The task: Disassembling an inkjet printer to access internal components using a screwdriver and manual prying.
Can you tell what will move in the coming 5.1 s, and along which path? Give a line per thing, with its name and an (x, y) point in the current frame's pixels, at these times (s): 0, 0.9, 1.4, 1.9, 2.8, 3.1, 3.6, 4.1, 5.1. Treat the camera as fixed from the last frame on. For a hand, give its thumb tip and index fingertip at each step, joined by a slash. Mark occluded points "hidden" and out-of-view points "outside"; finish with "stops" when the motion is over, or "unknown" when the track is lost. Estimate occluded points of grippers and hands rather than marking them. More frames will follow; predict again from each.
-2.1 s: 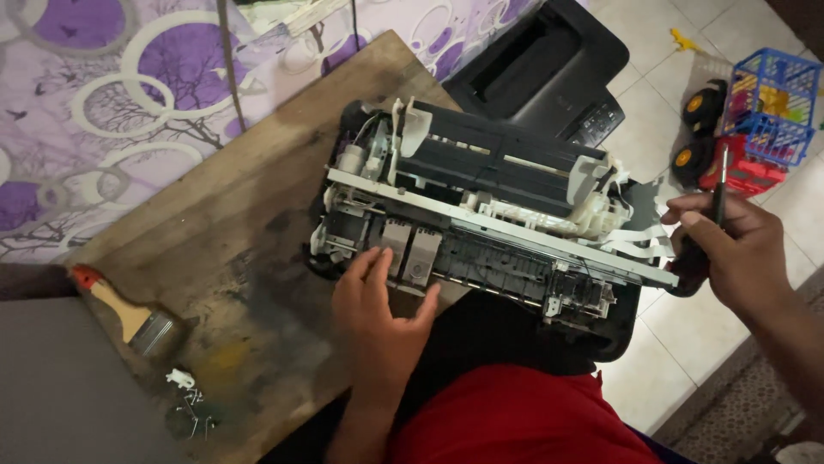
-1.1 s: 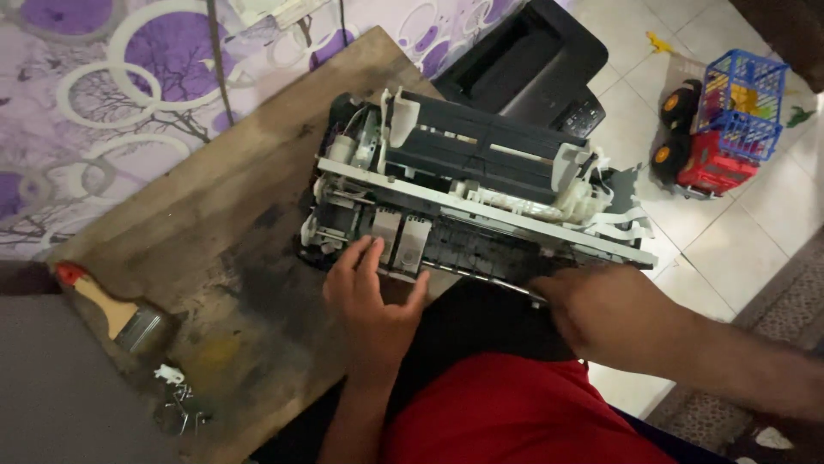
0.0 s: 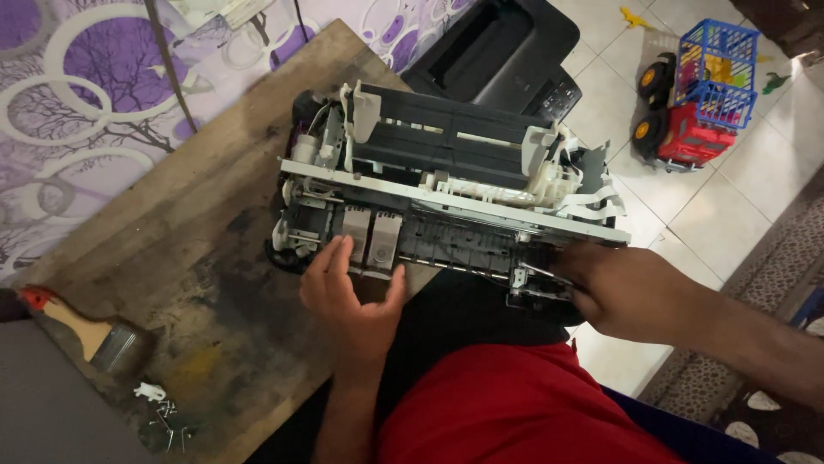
black and red multi-bit screwdriver: hidden hidden hidden hidden hidden hidden hidden (242, 356) (236, 333)
thin black tool with metal tip: (551, 275) (571, 271) (567, 276) (577, 267) (569, 300) (606, 296) (355, 301) (295, 294) (196, 282)
left hand: (397, 266)/(348, 241) (401, 268)/(354, 243) (389, 266)/(340, 241) (388, 266)/(337, 244) (377, 272)/(324, 249) (306, 300)/(267, 285) (333, 363)/(327, 336) (252, 347)/(228, 335) (293, 270)/(244, 241)
right hand: (580, 296)/(557, 281) (581, 289)/(590, 281) (579, 289)/(585, 288) (583, 285)/(602, 283) (577, 308)/(551, 287) (601, 320)/(551, 265) (360, 363)/(342, 347) (343, 381)/(308, 315) (669, 160)/(613, 156)

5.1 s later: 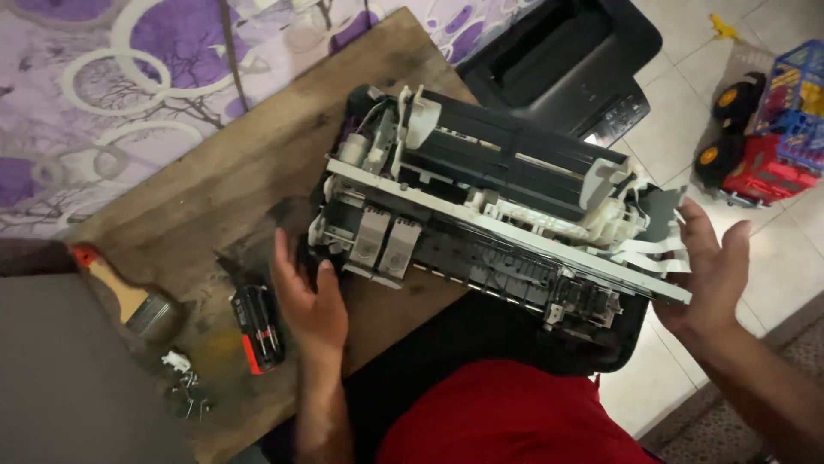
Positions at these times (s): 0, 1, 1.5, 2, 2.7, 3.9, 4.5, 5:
black inkjet printer base with paper feed: (492, 222) (468, 215) (467, 215) (457, 224) (452, 223) (454, 229) stops
metal carriage rail with cartridge holder: (502, 232) (477, 227) (478, 226) (467, 238) (464, 239) (464, 238) (480, 237) (478, 234)
left hand: (321, 269)/(277, 233) (315, 307)/(284, 287) (307, 311)/(277, 285) (303, 310)/(265, 288) (312, 310)/(274, 282) (288, 274)/(264, 241) (308, 320)/(273, 292) (327, 347)/(274, 322)
right hand: (747, 222)/(678, 200) (716, 136)/(630, 125) (716, 139)/(630, 128) (659, 278)/(657, 189) (620, 243)/(610, 225) (615, 278)/(618, 249) (630, 247)/(631, 225) (622, 213)/(624, 186)

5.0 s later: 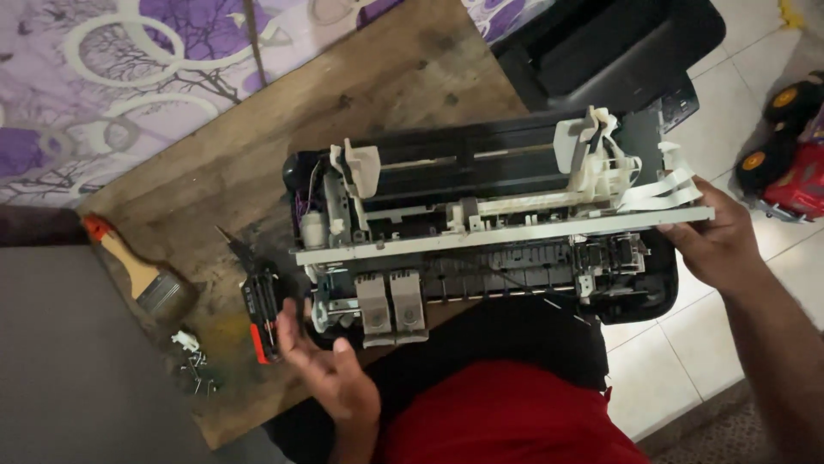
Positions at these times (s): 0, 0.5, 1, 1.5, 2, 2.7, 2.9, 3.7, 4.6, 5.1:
black inkjet printer base with paper feed: (483, 226) (509, 204) (525, 208) (471, 242) (442, 217) (444, 203) (455, 182) (500, 178) (467, 210) (464, 199)
metal carriage rail with cartridge holder: (505, 236) (529, 203) (531, 207) (449, 241) (417, 219) (420, 202) (433, 172) (489, 158) (453, 176) (447, 161)
black and red multi-bit screwdriver: (263, 317) (263, 317) (263, 317) (263, 317) (263, 317) (263, 317) (263, 317) (263, 317) (201, 414) (196, 462)
left hand: (337, 342)/(285, 311) (331, 255)/(291, 216) (397, 348)/(366, 306) (408, 396)/(367, 352) (369, 404)/(378, 407) (367, 381)/(369, 390) (371, 357)/(361, 385) (349, 346)/(328, 310) (155, 430)/(172, 355) outside/(157, 416)
right hand: (661, 223)/(667, 194) (683, 249)/(697, 236) (648, 370)/(664, 304) outside/(500, 398) outside (526, 142)/(520, 157) (550, 89)/(548, 83) (636, 99)/(639, 109) (530, 265)/(632, 206) (548, 259)/(636, 197)

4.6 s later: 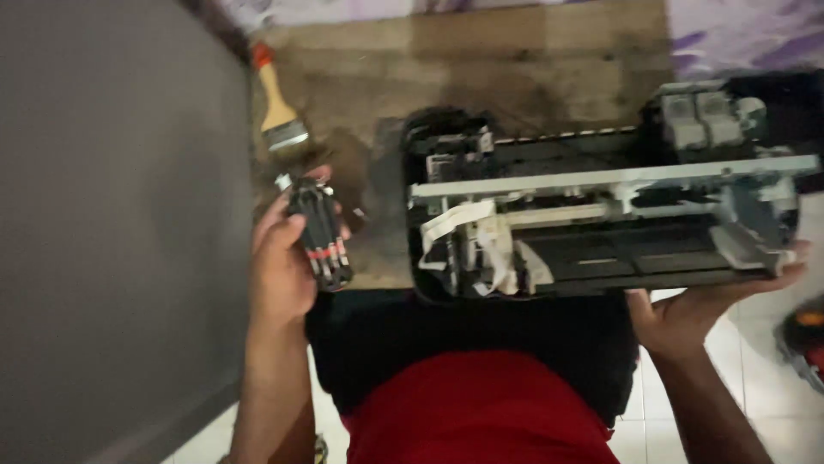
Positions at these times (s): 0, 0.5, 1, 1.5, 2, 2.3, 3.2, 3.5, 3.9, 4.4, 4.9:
black and red multi-bit screwdriver: (322, 235) (344, 256) (391, 253) (430, 310) (543, 412) (561, 390) (352, 263) (347, 250) (358, 217) (377, 215) hidden
thin black tool with metal tip: hidden hidden hidden hidden (573, 356) (601, 360) (731, 196) (772, 145) hidden hidden hidden
left hand: (304, 219)/(324, 176) (311, 224)/(347, 199) (406, 232)/(411, 226) (471, 319)/(430, 257) (591, 452)/(575, 407) (602, 367)/(595, 324) (386, 250)/(379, 231) (368, 219)/(357, 215) (381, 210)/(352, 193) (395, 215)/(368, 183) (411, 206)/(411, 173)
right hand: (635, 288)/(789, 280) (657, 291)/(790, 277) (513, 350)/(522, 338) (475, 312)/(476, 314) (650, 364)/(630, 362) (623, 360)/(745, 393) (642, 193)/(672, 149) (623, 187)/(645, 159) (638, 188)/(657, 165) (809, 178)/outside (808, 179)/(796, 165)

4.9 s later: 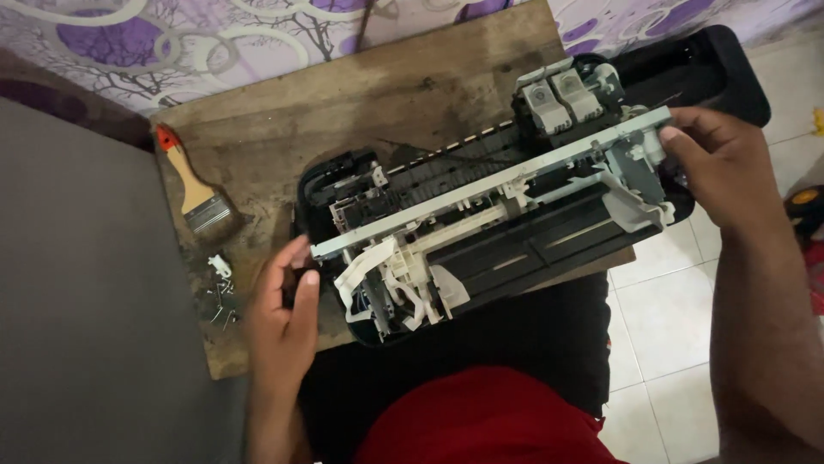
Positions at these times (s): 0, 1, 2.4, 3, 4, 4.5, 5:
left hand: (310, 274)/(305, 238) (318, 255)/(326, 254) (312, 253)/(315, 246) (292, 255)/(290, 244) (288, 254)/(285, 248) (288, 260)/(285, 249) (301, 261)/(293, 248)
right hand: (665, 132)/(653, 122) (652, 127)/(639, 109) (648, 131)/(646, 99) (661, 146)/(669, 124) (659, 117)/(650, 122) (667, 116)/(654, 118) (658, 107)/(644, 112)

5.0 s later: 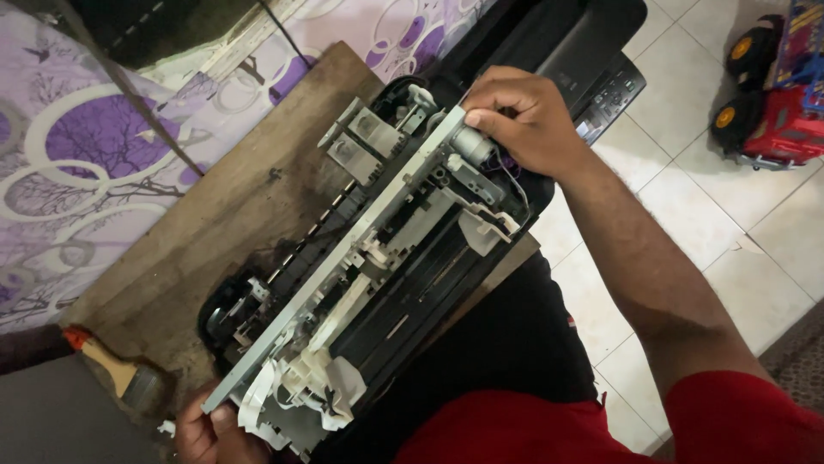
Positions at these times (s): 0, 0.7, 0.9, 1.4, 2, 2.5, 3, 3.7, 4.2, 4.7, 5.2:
black inkjet printer base with paper feed: (376, 273) (377, 264) (373, 265) (379, 262) (393, 272) stops
metal carriage rail with cartridge holder: (337, 258) (341, 253) (338, 255) (339, 247) (329, 236) (303, 241) (268, 254) (258, 301) (239, 298) (204, 254) (113, 252)
left hand: (222, 404)/(220, 387) (219, 403)/(223, 388) (219, 406)/(225, 389) (221, 408)/(220, 391) (203, 406)/(209, 389) (164, 419)/(169, 399) outside/(127, 444) outside outside (27, 457)/(34, 437) outside
right hand: (467, 113)/(463, 119) (465, 107)/(464, 114) (461, 108)/(460, 115) (457, 101)/(457, 105) (455, 81)/(457, 83) (442, 66)/(450, 72) (420, 56)/(424, 62) (455, 61)/(453, 60) (432, 59)/(431, 59) (387, 53)/(395, 58) (308, 67)/(322, 63)

